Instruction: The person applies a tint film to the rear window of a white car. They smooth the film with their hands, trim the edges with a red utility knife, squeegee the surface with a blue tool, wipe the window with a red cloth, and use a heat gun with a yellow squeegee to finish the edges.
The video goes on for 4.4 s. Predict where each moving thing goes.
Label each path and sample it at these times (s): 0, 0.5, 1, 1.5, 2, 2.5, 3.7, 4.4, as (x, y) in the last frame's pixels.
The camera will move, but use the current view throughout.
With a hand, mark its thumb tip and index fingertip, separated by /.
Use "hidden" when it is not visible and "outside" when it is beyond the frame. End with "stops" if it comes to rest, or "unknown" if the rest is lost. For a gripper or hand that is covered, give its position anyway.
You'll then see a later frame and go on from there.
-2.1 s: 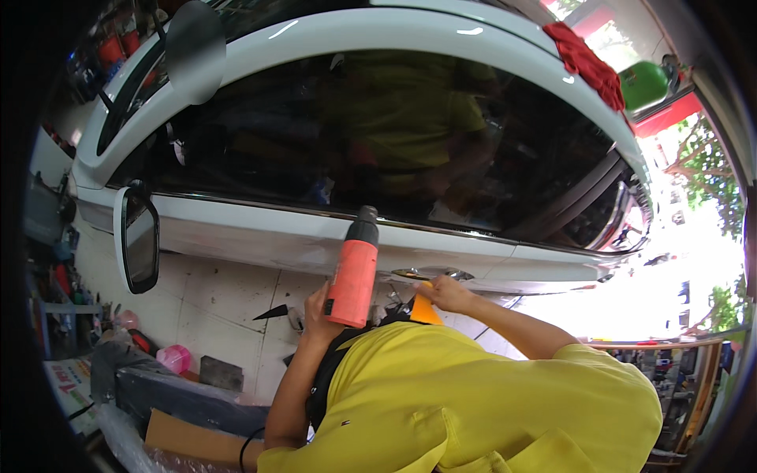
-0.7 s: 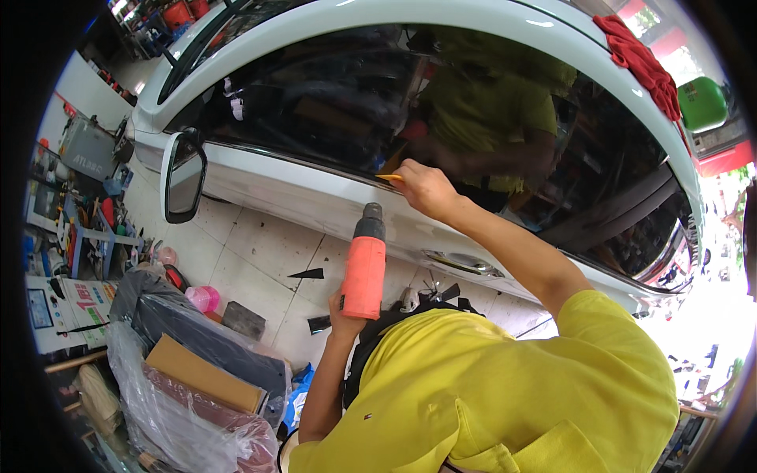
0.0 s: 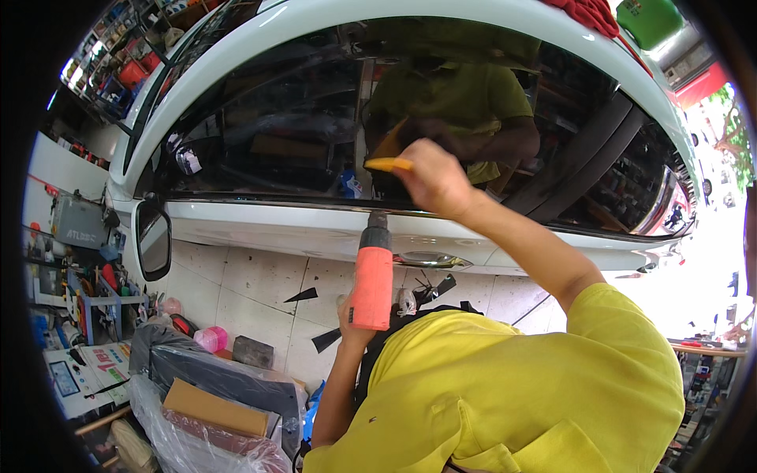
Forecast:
red heat gun: (374, 277) (402, 271) (408, 277) (389, 263) (376, 281) (392, 266) (416, 286) (452, 273)
yellow triangular squeegee: (389, 164) (454, 151) (443, 161) (466, 187) (401, 192) (481, 177) (452, 215) (516, 171)
left hand: (381, 305)/(372, 291) (403, 299)/(393, 283) (411, 303)/(403, 288) (395, 294)/(389, 287) (383, 307)/(376, 296) (399, 297)/(389, 282) (418, 310)/(411, 297) (446, 298)/(441, 276)
right hand: (400, 166)/(400, 161) (462, 155)/(469, 148) (453, 170)/(463, 164) (469, 192)/(475, 187) (412, 197)/(409, 190) (486, 180)/(495, 178) (461, 216)/(460, 212) (520, 178)/(529, 173)

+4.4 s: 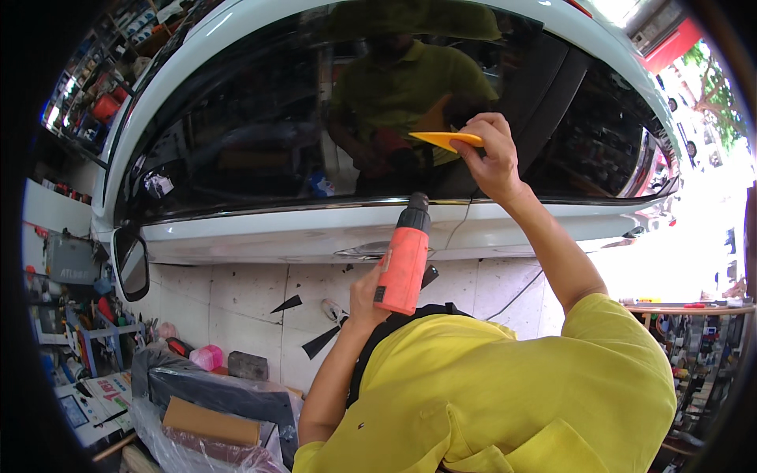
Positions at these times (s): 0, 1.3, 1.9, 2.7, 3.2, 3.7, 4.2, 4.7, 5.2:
red heat gun: (405, 259) (327, 255) (316, 271) (312, 258) (268, 257) (283, 261) (264, 261) (231, 263) (212, 261)
yellow triangular squeegee: (446, 141) (334, 157) (292, 194) (298, 166) (264, 187) (259, 159) (246, 165) (224, 178) (214, 202)
left hand: (401, 286)/(393, 263) (343, 282)/(320, 268) (332, 298)/(307, 287) (329, 287)/(306, 276) (285, 283)/(265, 271) (292, 293)/(265, 262) (275, 289)/(247, 267) (243, 288)/(227, 275) (223, 285)/(209, 271)
right hand: (453, 148)/(460, 140) (343, 158)/(342, 152) (301, 195)/(297, 190) (305, 164)/(301, 158) (270, 184)/(267, 180) (265, 161)/(265, 154) (252, 166)/(249, 160) (231, 183)/(223, 182) (220, 202)/(215, 198)

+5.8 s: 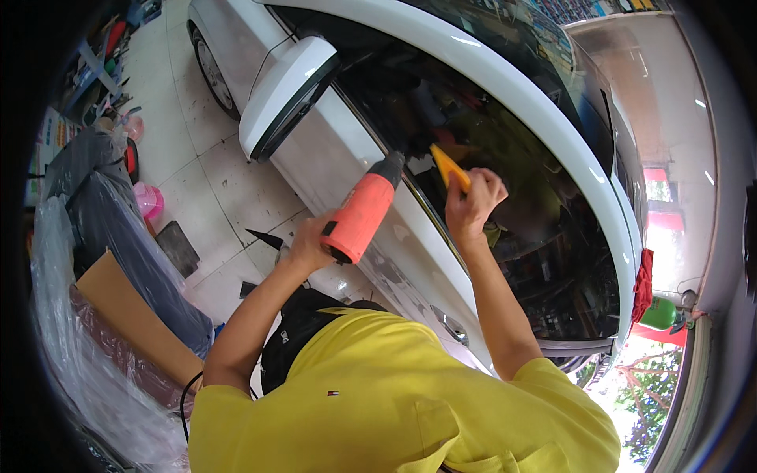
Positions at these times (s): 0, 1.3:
red heat gun: (364, 210) (334, 157)
yellow triangular squeegee: (450, 168) (384, 84)
left hand: (350, 241)/(345, 214) (327, 187)/(318, 170)
right hand: (451, 178)/(458, 177) (386, 87)/(395, 89)

